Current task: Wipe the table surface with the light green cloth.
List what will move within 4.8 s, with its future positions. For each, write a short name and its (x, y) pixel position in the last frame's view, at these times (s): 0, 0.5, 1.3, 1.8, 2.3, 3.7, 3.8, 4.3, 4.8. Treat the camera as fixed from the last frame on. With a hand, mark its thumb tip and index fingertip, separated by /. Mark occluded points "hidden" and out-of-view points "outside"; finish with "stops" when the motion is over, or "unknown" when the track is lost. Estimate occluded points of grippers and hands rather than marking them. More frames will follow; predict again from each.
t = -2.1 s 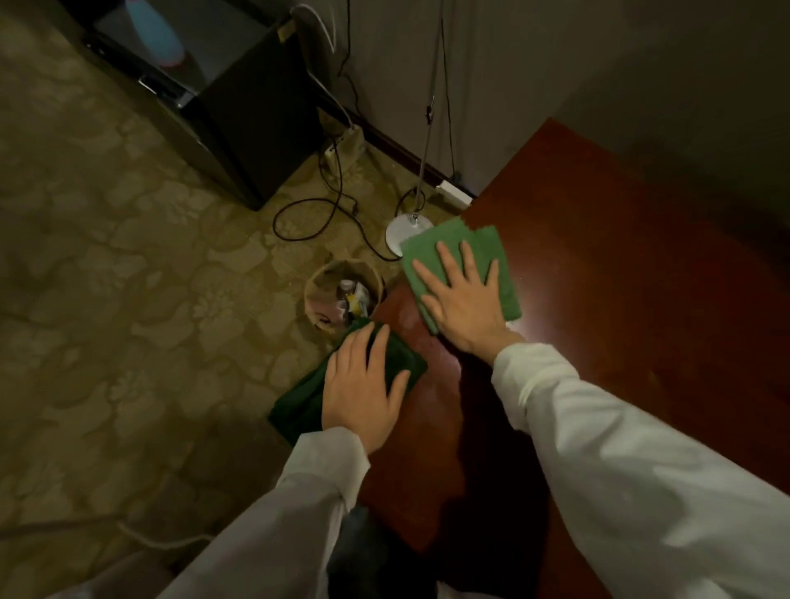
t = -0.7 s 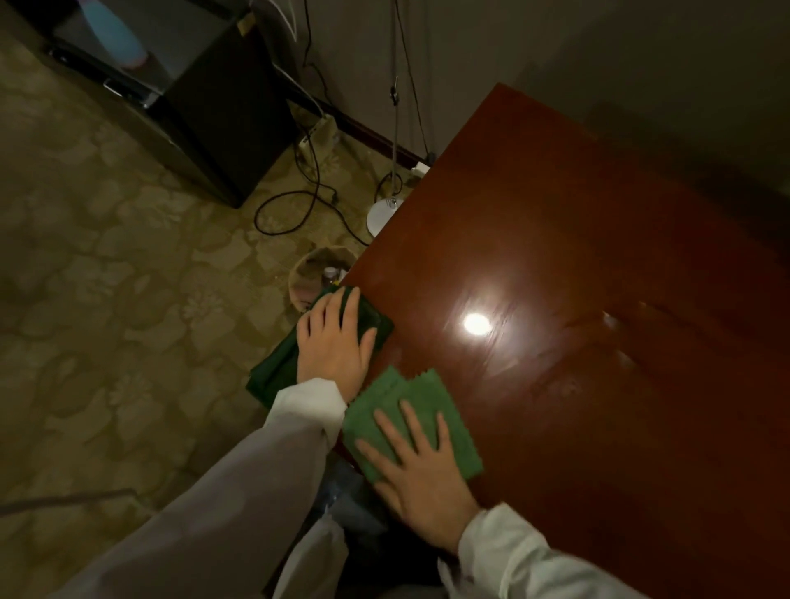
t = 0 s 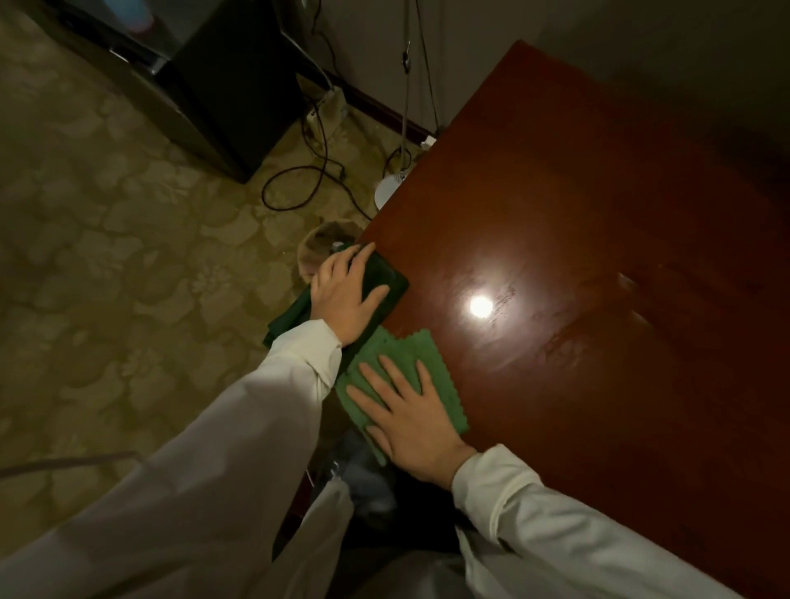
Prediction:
light green cloth: (401, 389) (414, 388) (601, 294) (584, 324) (493, 264) (575, 124) (581, 124) (620, 158) (512, 247)
left hand: (382, 281)/(368, 239) (385, 281)/(368, 243) (429, 278)/(439, 250) (462, 256)/(471, 218) (415, 185)/(390, 191) (408, 183)/(399, 177) (407, 180)/(398, 175) (415, 180)/(403, 179) (415, 179)/(402, 188)
right hand: (370, 421)/(355, 378) (381, 416)/(371, 375) (553, 285)/(574, 256) (535, 322)/(549, 287) (450, 282)/(453, 249) (528, 124)/(540, 93) (534, 116)/(555, 89) (573, 152)/(591, 125) (472, 269)/(467, 233)

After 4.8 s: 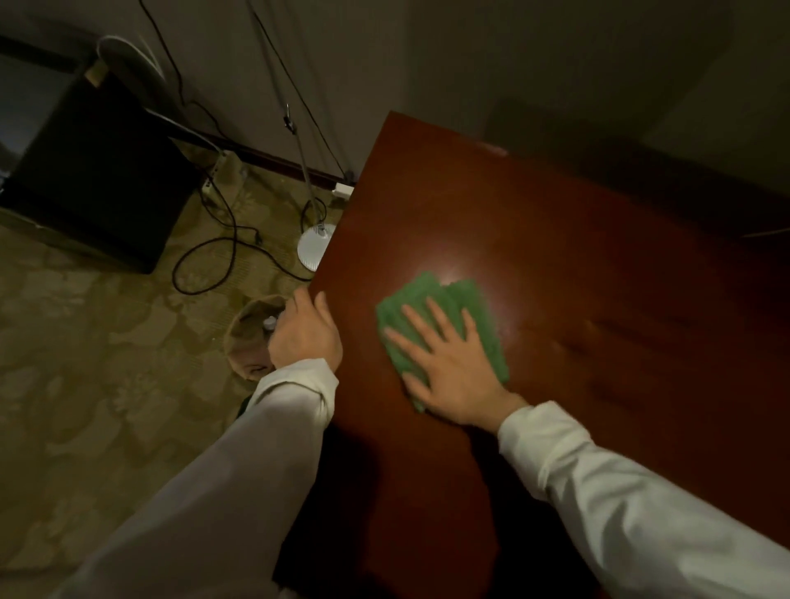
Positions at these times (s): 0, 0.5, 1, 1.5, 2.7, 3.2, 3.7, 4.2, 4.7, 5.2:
light green cloth: (441, 338) (353, 347) (509, 303) (498, 209) (502, 313) (529, 324) (588, 347) (568, 400) (552, 517) (470, 577)
left hand: (316, 292)/(306, 299) (280, 294)/(288, 284) (364, 289)/(348, 241) (396, 256)/(378, 209) (387, 257)/(358, 246) (428, 347)/(400, 289) (450, 437)/(423, 369) (434, 520)/(401, 462) (430, 524)/(405, 462) (418, 519)/(404, 461)
right hand: (405, 376)/(389, 332) (321, 388)/(294, 355) (457, 299)/(476, 260) (449, 205)/(468, 170) (451, 322)/(462, 286) (474, 328)/(487, 289) (529, 344)/(543, 305) (513, 414)/(514, 364) (505, 555)/(491, 493) outside/(421, 539)

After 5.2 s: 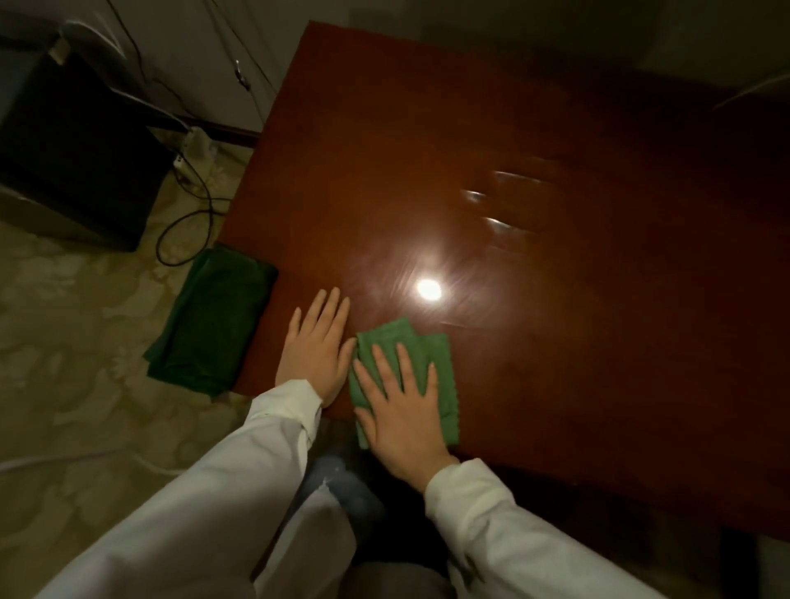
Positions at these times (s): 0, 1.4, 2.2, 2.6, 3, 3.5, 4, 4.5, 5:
light green cloth: (404, 383) (542, 362) (598, 246) (472, 216) (587, 224) (592, 216) (579, 214) (529, 274) (577, 201)
left hand: (352, 335)/(342, 301) (383, 321)/(368, 276) (429, 221)/(411, 193) (428, 217)/(407, 196) (424, 220)/(408, 193) (428, 218)/(411, 193) (426, 219)/(411, 194) (423, 222)/(411, 197) (430, 180)/(418, 153)
right hand: (358, 407)/(362, 362) (495, 355)/(511, 319) (553, 226)/(577, 200) (435, 214)/(436, 184) (550, 201)/(574, 182) (555, 202)/(575, 177) (537, 198)/(553, 171) (482, 287)/(483, 248) (534, 183)/(558, 162)

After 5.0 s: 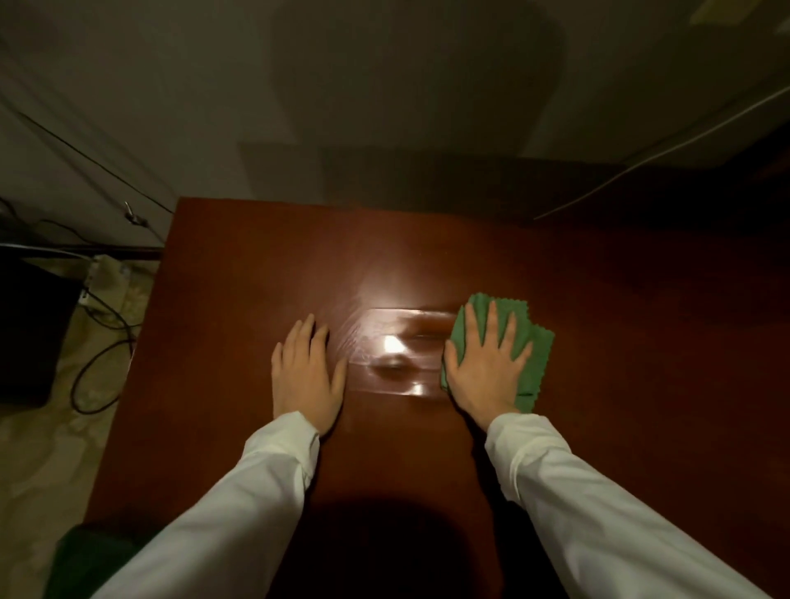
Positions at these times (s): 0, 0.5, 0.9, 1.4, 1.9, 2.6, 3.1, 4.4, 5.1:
light green cloth: (497, 352) (487, 271) (444, 280) (401, 237) (397, 296) (394, 306) (427, 435) (447, 526) outside
left hand: (340, 358)/(321, 328) (351, 325)/(327, 300) (350, 324)/(326, 300) (349, 326)/(326, 303) (344, 326)/(327, 304) (341, 322)/(326, 291) (342, 322)/(327, 291) (376, 529)/(374, 473) (517, 560)/(496, 509)
right hand: (450, 340)/(471, 305) (442, 264)/(456, 229) (397, 291)/(399, 253) (356, 242)/(358, 204) (364, 322)/(348, 289) (353, 319)/(353, 283) (378, 444)/(391, 396) (395, 531)/(407, 474) outside/(572, 563)

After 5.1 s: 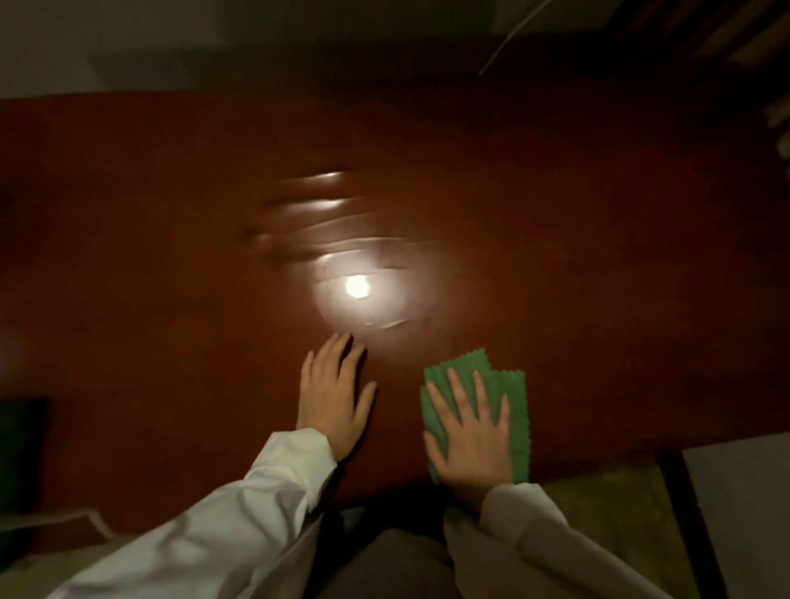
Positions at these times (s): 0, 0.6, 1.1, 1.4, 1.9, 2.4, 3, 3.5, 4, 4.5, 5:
light green cloth: (475, 416) (550, 400) (444, 384) (534, 323) (515, 315) (412, 333) (389, 317) (368, 267) (421, 234) (525, 240) (517, 349)
left hand: (370, 376)/(358, 345) (390, 400)/(368, 367) (388, 402)/(371, 369) (376, 393)/(366, 366) (334, 356)/(322, 329) (327, 323)/(312, 302) (325, 325)/(309, 300) (325, 323)/(307, 297) (325, 323)/(307, 296) (327, 319)/(308, 294) (324, 319)/(307, 289)
right hand: (427, 431)/(433, 380) (501, 406)/(505, 361) (409, 408)/(392, 367) (490, 312)/(507, 278) (468, 320)/(472, 280) (374, 361)/(361, 324) (356, 348)/(338, 318) (327, 283)/(316, 245) (374, 233)/(381, 194) (481, 235)/(493, 203) (479, 379)/(463, 337)

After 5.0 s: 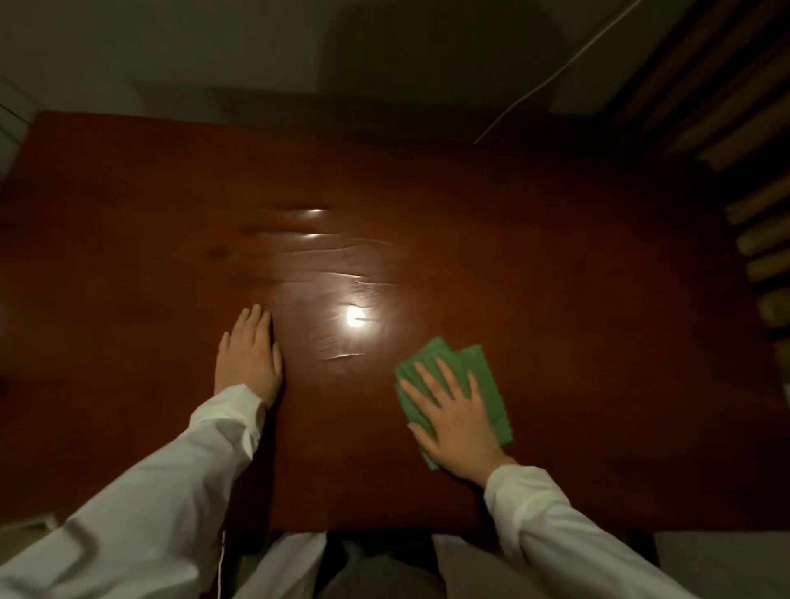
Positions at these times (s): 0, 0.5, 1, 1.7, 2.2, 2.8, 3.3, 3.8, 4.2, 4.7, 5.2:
light green cloth: (453, 400) (432, 351) (458, 243) (418, 253) (415, 168) (364, 161) (397, 201) (386, 268) (429, 317) (468, 441) (465, 478)
left hand: (273, 342)/(264, 311) (334, 325)/(319, 291) (330, 263)/(311, 232) (332, 248)/(311, 231) (330, 247)/(311, 229) (326, 250)/(313, 228) (326, 249)/(312, 228) (325, 252)/(312, 230) (337, 256)/(317, 223) (390, 438)/(372, 396) (413, 469)/(393, 429)
right hand: (411, 425)/(403, 380) (387, 368)/(392, 338) (414, 240)/(425, 208) (383, 272)/(374, 239) (383, 165)/(386, 137) (332, 168)/(322, 140) (372, 224)/(355, 199) (356, 290)/(341, 258) (393, 337)/(387, 300) (429, 477)/(415, 423) (419, 499)/(417, 448)

